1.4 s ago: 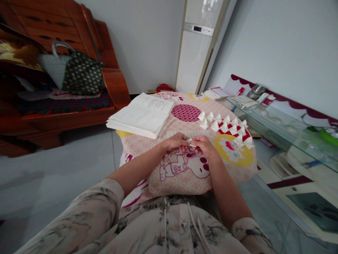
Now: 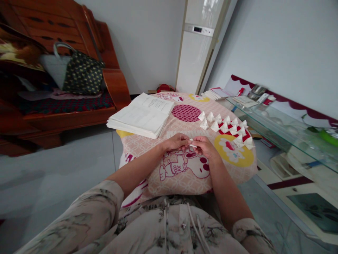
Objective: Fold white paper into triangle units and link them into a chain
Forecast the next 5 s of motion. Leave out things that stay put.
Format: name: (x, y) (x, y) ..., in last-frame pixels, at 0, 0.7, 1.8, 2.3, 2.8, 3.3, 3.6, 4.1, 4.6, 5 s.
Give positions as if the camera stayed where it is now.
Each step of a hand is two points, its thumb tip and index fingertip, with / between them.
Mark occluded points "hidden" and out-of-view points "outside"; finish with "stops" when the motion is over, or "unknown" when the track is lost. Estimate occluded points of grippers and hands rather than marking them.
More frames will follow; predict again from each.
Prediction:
folded white paper triangle: (192, 143) (190, 141) (189, 138) (189, 137) (189, 137) (187, 143) stops
left hand: (195, 143)/(187, 148) (192, 138)/(185, 145) (190, 137)/(191, 135) (189, 138)/(185, 132) (190, 138)/(187, 135) (185, 142)/(186, 143) (184, 143)/(187, 140) (186, 141)/(187, 142) stops
right hand: (191, 143)/(193, 145) (191, 140)/(194, 144) (192, 138)/(191, 138) (193, 139)/(192, 132) (192, 138)/(191, 133) (191, 143)/(190, 143) (193, 139)/(190, 138) (190, 140)/(190, 144) stops

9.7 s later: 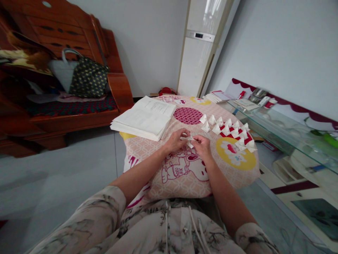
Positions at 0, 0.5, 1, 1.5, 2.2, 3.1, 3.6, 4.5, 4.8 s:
folded white paper triangle: (190, 142) (190, 141) (190, 139) (191, 142) (191, 143) (190, 143) (187, 144) (225, 136) (228, 140)
left hand: (186, 141)/(190, 136) (185, 142)/(187, 141) (186, 142)/(188, 143) (185, 142)/(188, 143) (185, 143)/(188, 144) (183, 141)/(187, 142) unknown
right hand: (191, 141)/(191, 142) (189, 142)/(190, 141) (191, 142)/(190, 142) (195, 142)/(193, 140) (196, 141)/(196, 147) (195, 141)/(201, 148) (199, 136)/(200, 144) (227, 141)/(224, 139) (232, 145)/(229, 142)

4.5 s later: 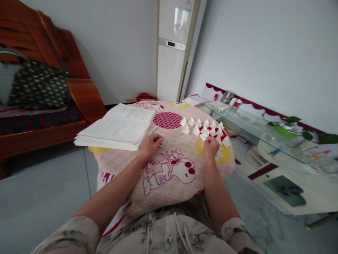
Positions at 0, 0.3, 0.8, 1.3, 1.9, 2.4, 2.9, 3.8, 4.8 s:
white paper sheet: hidden hidden hidden hidden (128, 127) (128, 127) (129, 128) (136, 132) (170, 139)
left hand: (163, 139)/(163, 141) (164, 140)/(163, 142) (163, 141)/(163, 143) (150, 135)/(152, 136) (142, 139)/(138, 135) (139, 139)/(137, 137) (136, 139)/(135, 139) (128, 133)/(132, 130) (164, 156)/(167, 151)
right hand: (206, 141)/(204, 139) (211, 144)/(209, 141) (201, 144)/(199, 140) (186, 151)/(184, 153) (187, 151)/(186, 155) (186, 151)/(185, 153) (187, 151)/(185, 153) (187, 151)/(185, 153) (188, 150)/(185, 150)

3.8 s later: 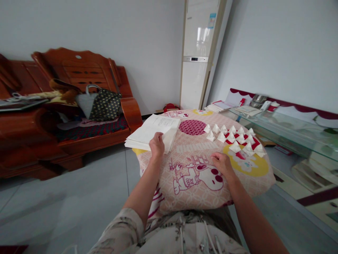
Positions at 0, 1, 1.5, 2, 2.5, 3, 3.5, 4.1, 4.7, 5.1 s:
white paper sheet: (166, 137) (196, 144) (200, 150) (200, 153) (200, 154) (199, 153) (196, 150) stops
left hand: (161, 137)/(163, 135) (190, 159)/(193, 155) (189, 151)/(182, 156) (187, 151)/(182, 156) (187, 153)/(183, 156) (186, 152)/(181, 155) (181, 146)/(181, 149) stops
right hand: (212, 157)/(211, 159) (214, 156)/(211, 156) (216, 153)/(217, 157) (215, 154)/(214, 156) (215, 154)/(215, 158) (215, 154)/(215, 157) (211, 147)/(210, 151) stops

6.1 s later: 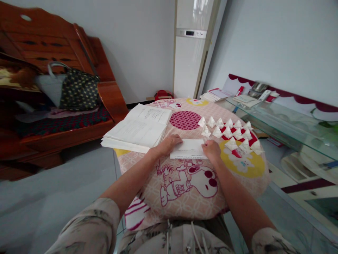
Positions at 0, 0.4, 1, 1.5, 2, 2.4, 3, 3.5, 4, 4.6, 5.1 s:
left hand: (175, 144)/(183, 144) (184, 151)/(190, 149) (187, 157)/(191, 150) (187, 158)/(191, 150) (186, 158)/(191, 150) (187, 158)/(191, 149) (186, 158)/(191, 150) (182, 163)/(190, 164) (168, 162)/(175, 165) (188, 156)/(189, 145) (188, 157)/(189, 146)
right hand: (204, 145)/(205, 147) (203, 144)/(204, 146) (206, 143)/(206, 144) (194, 155)/(193, 156) (195, 159)/(194, 159) (210, 159)/(208, 160) (196, 151)/(189, 146) (197, 151)/(189, 146) (197, 151)/(190, 146) (197, 151)/(190, 145) (199, 161)/(194, 152)

